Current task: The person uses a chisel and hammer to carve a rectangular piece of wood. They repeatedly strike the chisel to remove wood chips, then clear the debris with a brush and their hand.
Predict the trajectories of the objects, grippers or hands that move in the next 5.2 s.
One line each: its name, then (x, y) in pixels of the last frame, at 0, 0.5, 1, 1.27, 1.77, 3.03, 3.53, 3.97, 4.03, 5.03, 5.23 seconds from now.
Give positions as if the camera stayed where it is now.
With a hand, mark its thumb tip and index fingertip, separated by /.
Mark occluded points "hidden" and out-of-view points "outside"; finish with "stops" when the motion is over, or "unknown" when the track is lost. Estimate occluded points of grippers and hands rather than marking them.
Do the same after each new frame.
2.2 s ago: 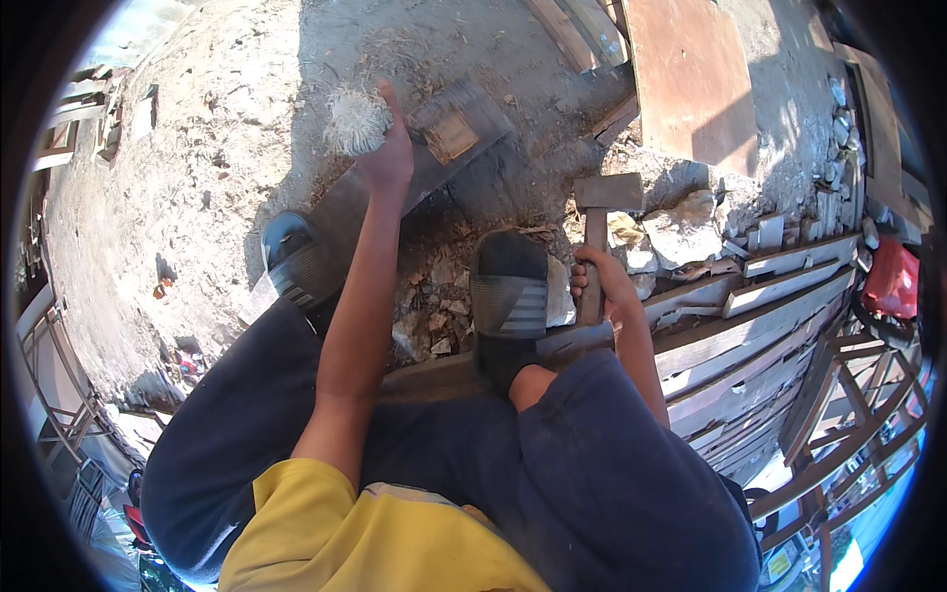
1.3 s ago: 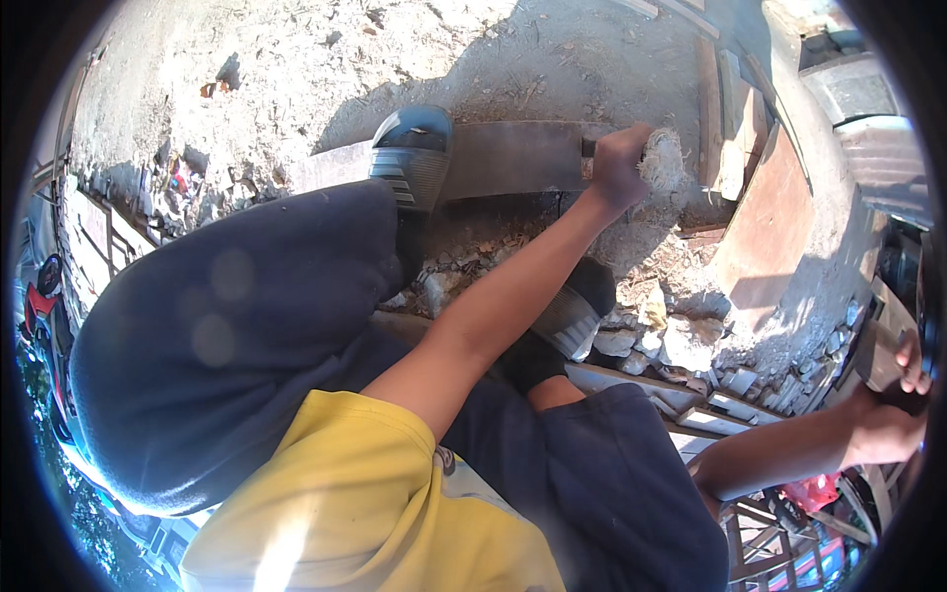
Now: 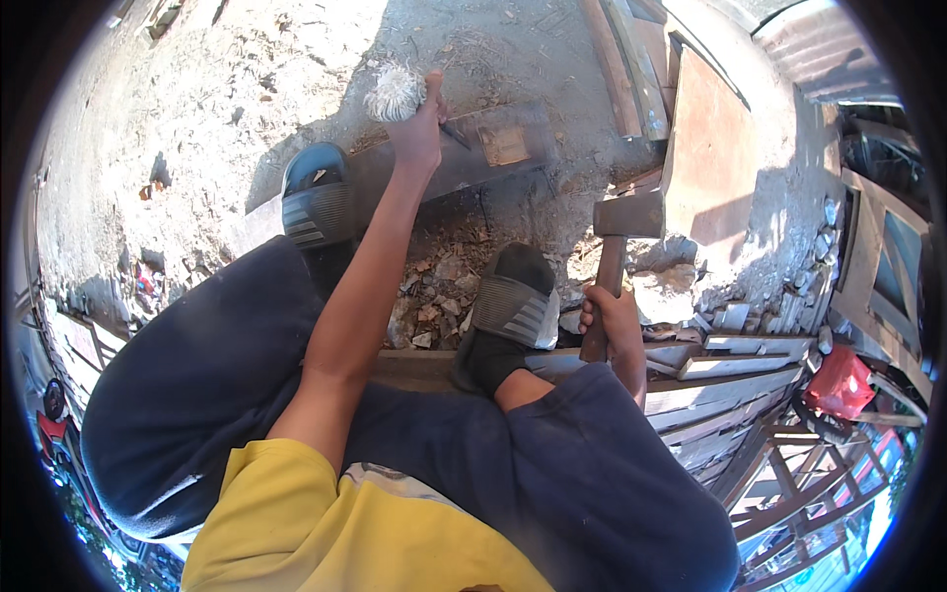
chisel with frayed wooden handle: (419, 108) (463, 127) (535, 146) (535, 144) (536, 153) (467, 124) (438, 120) (455, 119) (460, 124) (439, 104) (427, 115)
hammer with axe-like head: (613, 260) (604, 291) (869, 311) (686, 233) hidden (617, 240) (586, 281) (595, 284) (600, 284) (604, 224) (598, 258)
left hand: (449, 75)/(441, 80) (495, 118)/(470, 97) (560, 149)/(545, 130) (568, 148)/(543, 144) (567, 149)/(554, 143) (489, 105)/(480, 103) (462, 90)/(457, 108) (482, 101)/(473, 102) (491, 106)/(478, 98) (456, 84)/(457, 93) (397, 77)/(393, 94)
right hand: (594, 291)/(595, 297) (583, 313)/(582, 317) (824, 291)/(814, 289) (661, 247)/(659, 263) unknown

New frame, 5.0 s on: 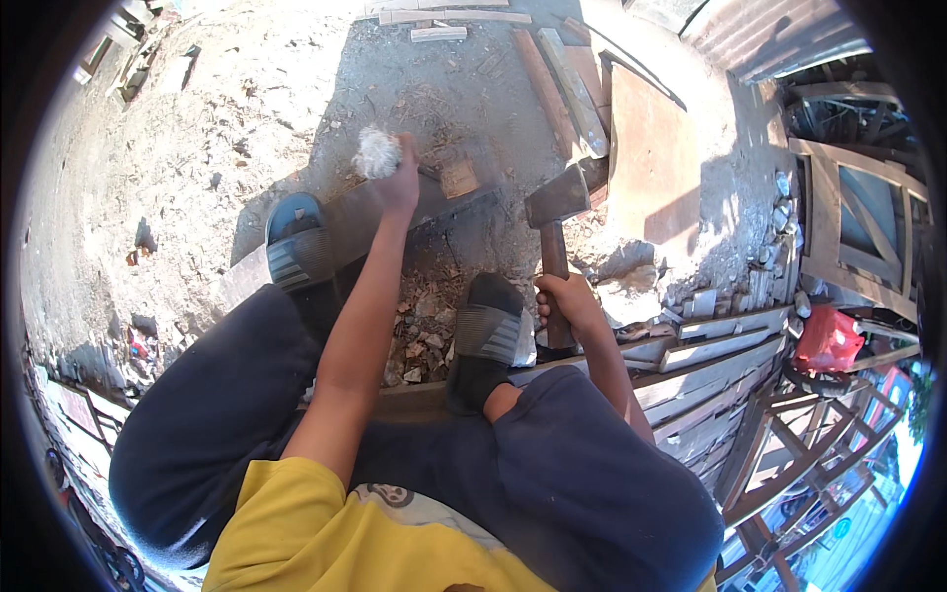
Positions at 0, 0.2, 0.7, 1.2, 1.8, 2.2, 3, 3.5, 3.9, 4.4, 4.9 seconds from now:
chisel with frayed wooden handle: (394, 160) (384, 171) (432, 163) (393, 85) (236, 291) (254, 219) (288, 249) (300, 230) (314, 191) (211, 252) (224, 286)
hammer with axe-like head: (553, 244) (556, 275) stops
dark wooden plank with rectangular notch: (358, 222) (358, 222) (358, 222) (358, 222) (358, 222) (358, 222) (358, 222) (358, 222) (365, 225) (364, 210) (389, 254)
left hand: (406, 140)/(408, 148) (354, 139)/(352, 155) (424, 164)/(435, 151) (389, 100)/(399, 89) (253, 297)/(251, 283) (285, 218)/(279, 207) (314, 255)/(308, 247) (322, 239)/(319, 231) (335, 193)/(328, 187) (272, 286)/(260, 294) (247, 297)/(233, 305)
right hand: (540, 283)/(542, 288) (546, 301)/(546, 307) (548, 288)/(558, 288) (439, 202)/(446, 201) (443, 202)/(447, 204) (455, 160)/(458, 158) (438, 189)/(437, 185) (479, 157)/(500, 153) (480, 179)/(496, 173) (471, 187)/(485, 202) (498, 236)/(509, 244)

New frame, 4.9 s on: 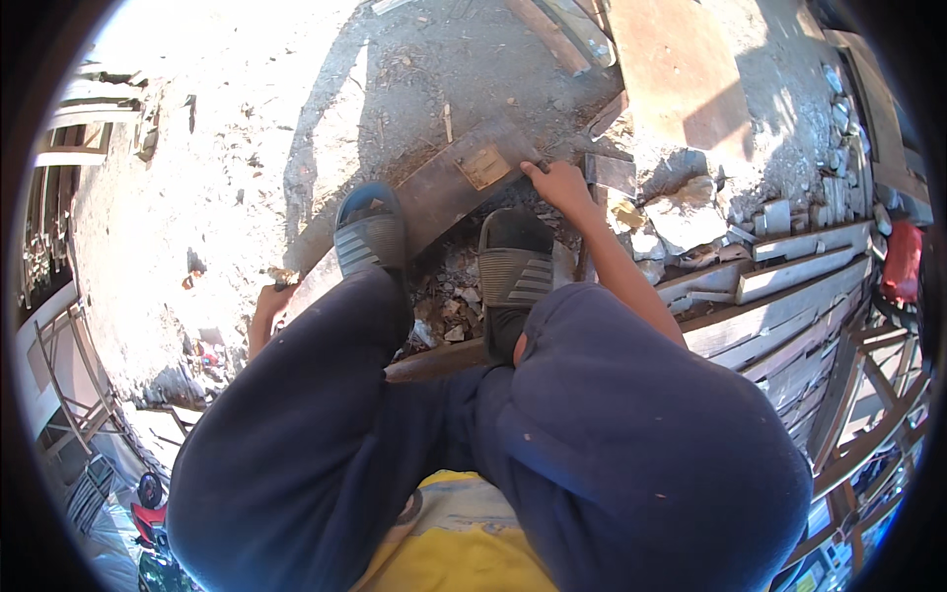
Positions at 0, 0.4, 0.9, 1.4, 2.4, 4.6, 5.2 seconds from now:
chisel with frayed wooden handle: (278, 278) (222, 159) (593, 129) (567, 138) (559, 138) stops
hammer with axe-like head: (601, 197) (601, 197) (601, 242) (601, 240) (607, 229) (672, 137) hidden
left hand: (301, 283)/(291, 294) (239, 141)/(241, 146) (624, 130)/(615, 117) (600, 137)/(583, 113) (597, 126)/(580, 108) (597, 126)/(576, 118) (593, 121)/(574, 118)
right hand: (527, 169)/(547, 176) (605, 192)/(613, 189) (588, 230)/(598, 228) (609, 212)/(597, 219) (603, 203)/(596, 215) (769, 76)/(779, 115) (801, 97)/(807, 122)

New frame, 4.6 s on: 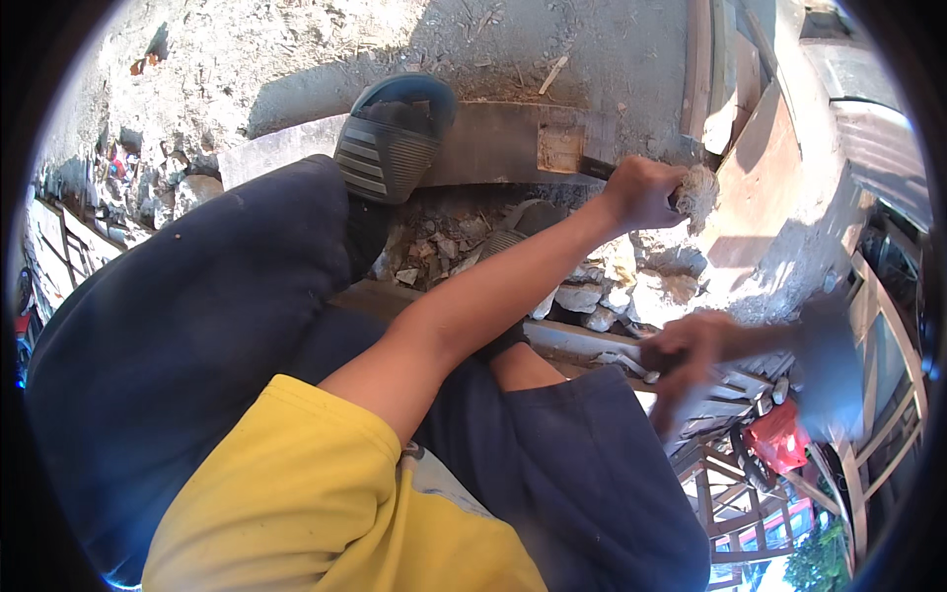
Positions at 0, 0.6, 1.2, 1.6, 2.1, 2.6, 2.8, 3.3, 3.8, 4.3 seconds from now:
hammer with axe-like head: (762, 343) (841, 499) (862, 495) (815, 356) (700, 299) (709, 290) (712, 286) (855, 499) hidden (778, 344)
left hand: (689, 211)/(680, 190) (688, 203)/(678, 187) (681, 207)/(673, 188) (676, 205)/(667, 188) (679, 208)/(672, 189) (674, 206)/(667, 186) (678, 210)/(671, 190) (673, 208)/(666, 186) stops
right hand: (832, 391)/(814, 404) (829, 407)/(818, 414) (871, 451)/(856, 466) (759, 371)/(761, 368) (662, 326)/(664, 330) unknown

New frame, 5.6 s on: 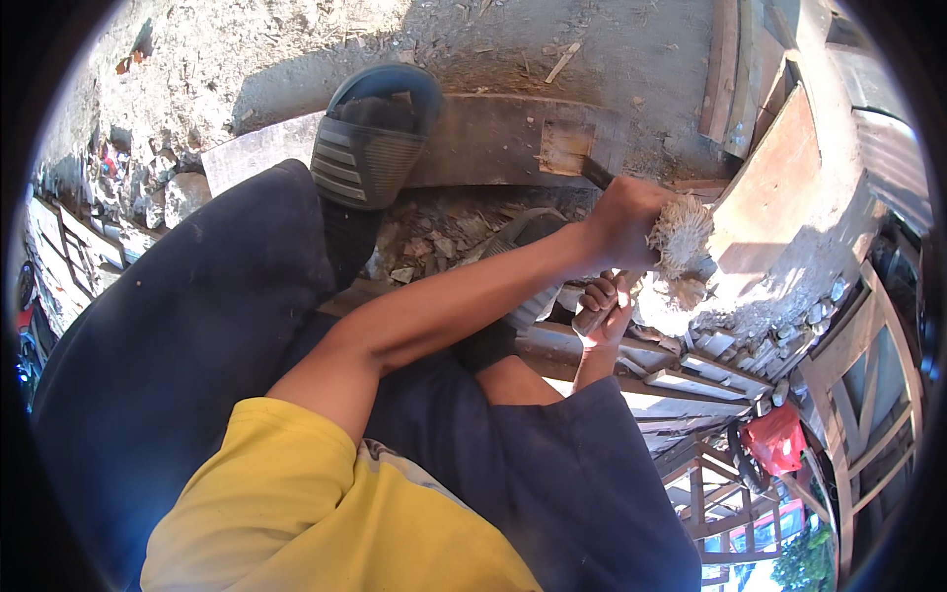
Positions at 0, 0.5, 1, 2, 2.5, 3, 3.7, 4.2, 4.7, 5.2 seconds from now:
chisel with frayed wooden handle: (639, 209) (701, 237) (659, 194) (671, 181) (664, 170) (668, 172) (663, 168) (661, 170) (671, 173) (652, 160)
hammer with axe-like head: (616, 281) (599, 317) (628, 272) (639, 270) (800, 368) (774, 308) (793, 339) (728, 289) (810, 432) hidden
left hand: (689, 262)/(701, 236) (734, 301)/(740, 275) (691, 241)/(712, 218) (711, 214)/(707, 195) (710, 209)/(705, 187) (711, 204)/(706, 182) (701, 208)/(697, 190) (702, 197)/(699, 174) (701, 201)/(692, 179) (690, 192)/(681, 169)
right hand: (624, 280)/(614, 280) (626, 274)/(613, 271) (619, 273)/(603, 270) (638, 284)/(626, 270) (782, 384)/(768, 369) (748, 329)/(729, 329) (759, 368)/(747, 358) (739, 323)/(737, 324) unknown

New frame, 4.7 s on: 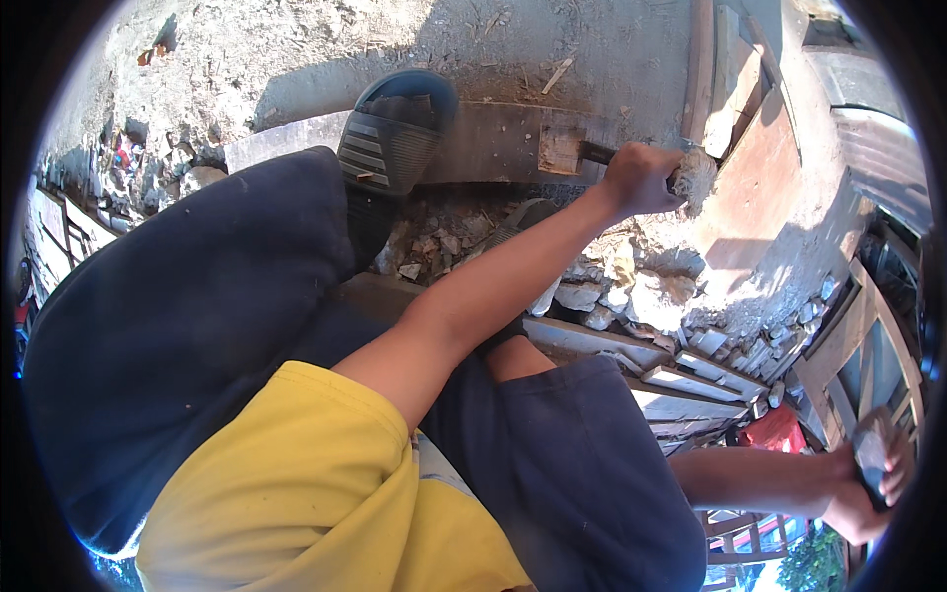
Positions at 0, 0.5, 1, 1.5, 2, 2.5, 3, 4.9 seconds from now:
chisel with frayed wooden handle: (647, 166) (629, 156) (630, 154) (656, 163) (644, 151) (639, 152) (644, 155) (632, 144)
hammer with axe-like head: (804, 369) (863, 497) (698, 264) (620, 272) (619, 274) (618, 275) (802, 328) (808, 285)
left hand: (676, 189)/(666, 170) (666, 181)/(655, 162) (669, 181)/(662, 161) (703, 197)/(704, 172) (687, 178)/(692, 152) (682, 179)/(686, 156) (682, 185)/(688, 161) (678, 169)/(672, 151)

